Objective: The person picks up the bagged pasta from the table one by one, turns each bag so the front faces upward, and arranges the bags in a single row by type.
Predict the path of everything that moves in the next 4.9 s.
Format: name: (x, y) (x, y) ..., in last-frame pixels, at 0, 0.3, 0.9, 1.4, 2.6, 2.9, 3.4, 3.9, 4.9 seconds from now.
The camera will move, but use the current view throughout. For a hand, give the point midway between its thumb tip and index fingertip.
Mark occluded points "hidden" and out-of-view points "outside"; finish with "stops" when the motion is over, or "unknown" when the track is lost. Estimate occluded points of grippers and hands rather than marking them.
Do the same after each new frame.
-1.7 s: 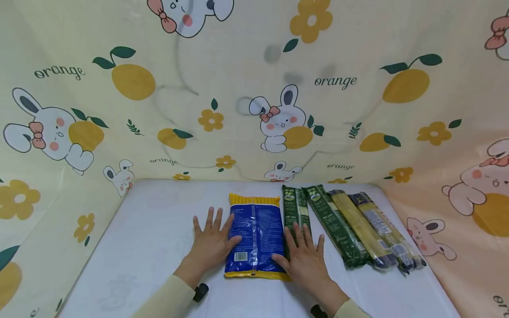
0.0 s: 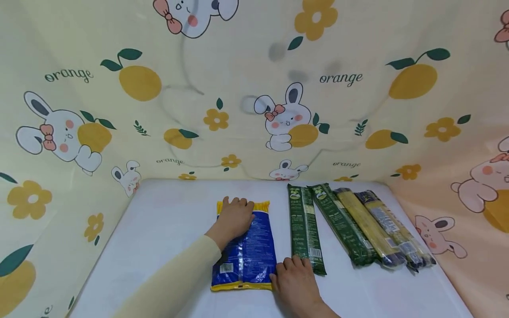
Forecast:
blue and yellow orecchiette bag: (243, 245) (244, 245) (245, 245) (245, 240) (265, 229) (265, 231) (261, 228) (254, 232) (242, 244)
left hand: (258, 212) (271, 206) (271, 201) (267, 193) (253, 182) (258, 187) (253, 190) (241, 193) (221, 204)
right hand: (280, 276) (281, 278) (281, 278) (280, 277) (285, 256) (284, 257) (274, 259) (254, 264) (277, 267)

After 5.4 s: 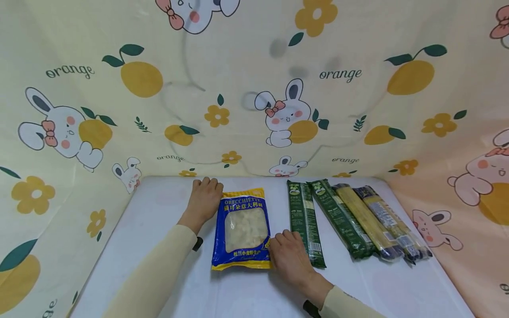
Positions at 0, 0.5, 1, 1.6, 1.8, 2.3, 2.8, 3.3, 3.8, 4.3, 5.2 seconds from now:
blue and yellow orecchiette bag: (243, 230) (240, 231) (243, 232) (239, 232) (238, 232) (214, 231) (190, 230) (156, 232) stops
green spaghetti bag with red label: (305, 223) (305, 223) (305, 223) (305, 223) (305, 223) (305, 223) (305, 223) (305, 223) (302, 222) (298, 227) (272, 243)
left hand: (224, 191) (224, 192) (250, 207) (269, 222) (267, 223) unknown
right hand: (277, 250) (272, 251) (279, 246) (306, 228) (307, 228) (306, 229) (306, 230) (306, 229) (302, 229) (296, 235) (274, 254)

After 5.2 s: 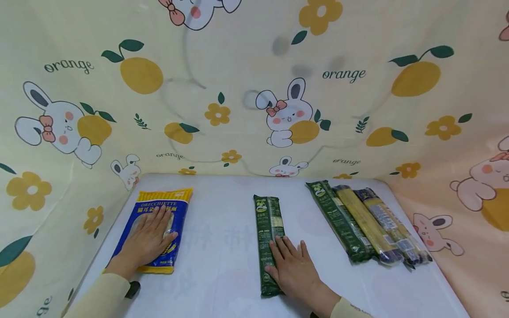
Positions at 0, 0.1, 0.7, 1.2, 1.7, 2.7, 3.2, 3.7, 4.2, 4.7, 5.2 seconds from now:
green spaghetti bag with red label: (271, 244) (271, 244) (272, 243) (273, 245) (274, 247) (272, 245) (272, 234) (282, 220) (281, 223) (283, 222) (274, 223)
right hand: (272, 255) (273, 256) (283, 256) (296, 280) (294, 282) (293, 282) (290, 275) (299, 261) (298, 262) (281, 268) (293, 261)

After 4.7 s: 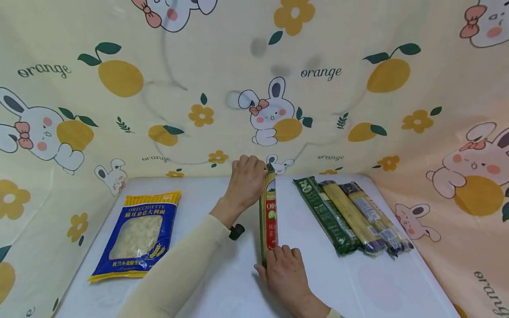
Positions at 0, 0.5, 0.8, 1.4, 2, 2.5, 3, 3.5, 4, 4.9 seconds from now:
green spaghetti bag with red label: (270, 219) (261, 220) (260, 218) (254, 220) (232, 232) (224, 232) (225, 236) (224, 236) (225, 235) hidden
left hand: (268, 169) (253, 172) (254, 174) (245, 174) (221, 185) (215, 184) (220, 192) (246, 223) (248, 232) unknown
right hand: (270, 263) (281, 256) (276, 255) (269, 254) (250, 260) (240, 256) (240, 261) (297, 226) (328, 216) unknown

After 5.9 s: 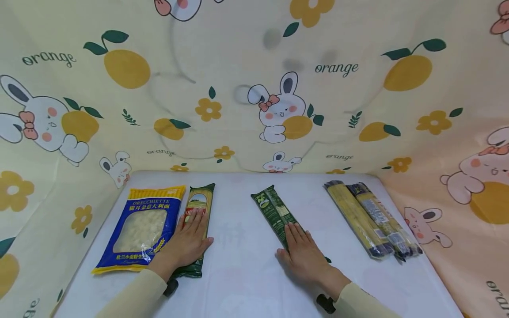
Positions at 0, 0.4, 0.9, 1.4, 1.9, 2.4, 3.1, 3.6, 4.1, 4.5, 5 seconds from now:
green spaghetti bag with red label: (288, 226) (284, 229) (264, 241) (256, 244) (256, 244) (257, 246) (258, 247) (259, 241) (265, 230) (278, 218) (282, 222)
right hand: (287, 238) (291, 240) (263, 260) (255, 266) (265, 266) (278, 277) (276, 278) (278, 279) (283, 270) (289, 262) (287, 265)

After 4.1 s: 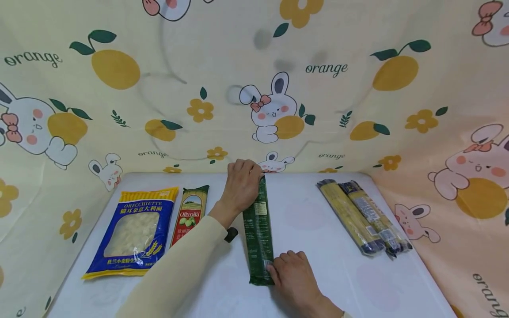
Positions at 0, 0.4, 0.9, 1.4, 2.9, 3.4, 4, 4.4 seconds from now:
green spaghetti bag with red label: (258, 230) (272, 218) (275, 222) (269, 221) (253, 227) (247, 229) (237, 232) (233, 230)
left hand: (265, 172) (269, 165) (278, 173) (266, 173) (240, 175) (231, 178) (225, 183) (222, 181)
right hand: (277, 269) (283, 261) (281, 264) (274, 269) (271, 256) (266, 254) (256, 253) (251, 250)

